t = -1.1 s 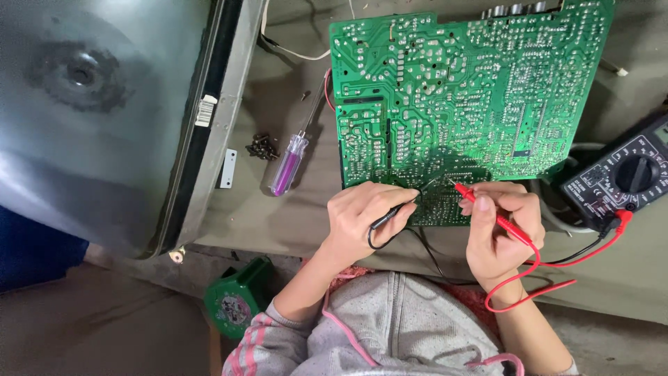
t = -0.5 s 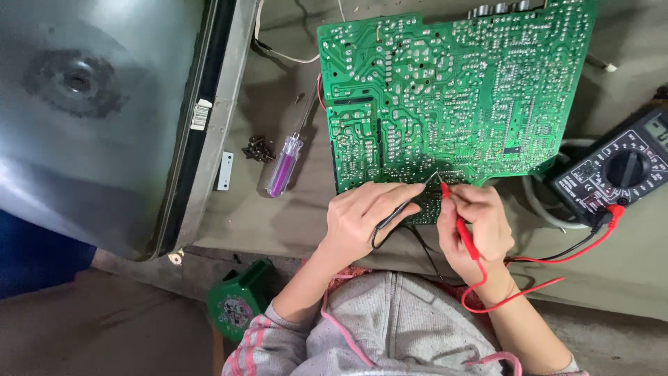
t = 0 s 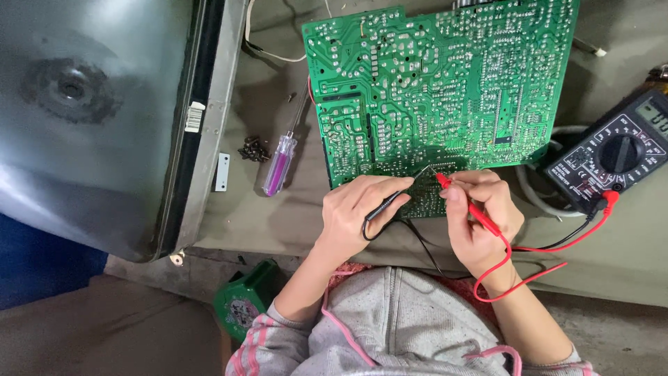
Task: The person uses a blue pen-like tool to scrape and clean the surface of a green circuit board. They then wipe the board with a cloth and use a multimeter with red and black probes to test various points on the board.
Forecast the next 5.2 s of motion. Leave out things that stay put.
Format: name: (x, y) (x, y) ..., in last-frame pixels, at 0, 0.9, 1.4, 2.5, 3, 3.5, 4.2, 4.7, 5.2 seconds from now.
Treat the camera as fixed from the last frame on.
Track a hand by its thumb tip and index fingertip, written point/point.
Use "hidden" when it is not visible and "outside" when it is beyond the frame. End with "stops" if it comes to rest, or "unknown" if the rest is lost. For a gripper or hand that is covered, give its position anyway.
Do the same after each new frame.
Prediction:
black multimeter probe: (394, 196) (391, 197) (394, 203) (373, 194) (382, 194) (388, 191) (388, 190) (392, 189) (397, 191)
red multimeter probe: (468, 205) (452, 213) (473, 210) (466, 197) (463, 197) (454, 193) (447, 193) (441, 196) (444, 204)
left hand: (409, 195)/(410, 180) (404, 195)/(407, 182) (409, 197)/(413, 183) (387, 190)/(389, 176) (393, 186)/(395, 172) (396, 188)/(404, 168) (394, 189)/(401, 169) (399, 191)/(403, 170) (402, 192)/(409, 174)
right hand: (455, 188)/(462, 203) (442, 192)/(445, 206) (464, 191)/(468, 213) (447, 181)/(460, 181) (444, 170)/(457, 182) (435, 167)/(444, 177) (424, 170)/(436, 178) (421, 171)/(430, 179) (428, 177)/(432, 184)

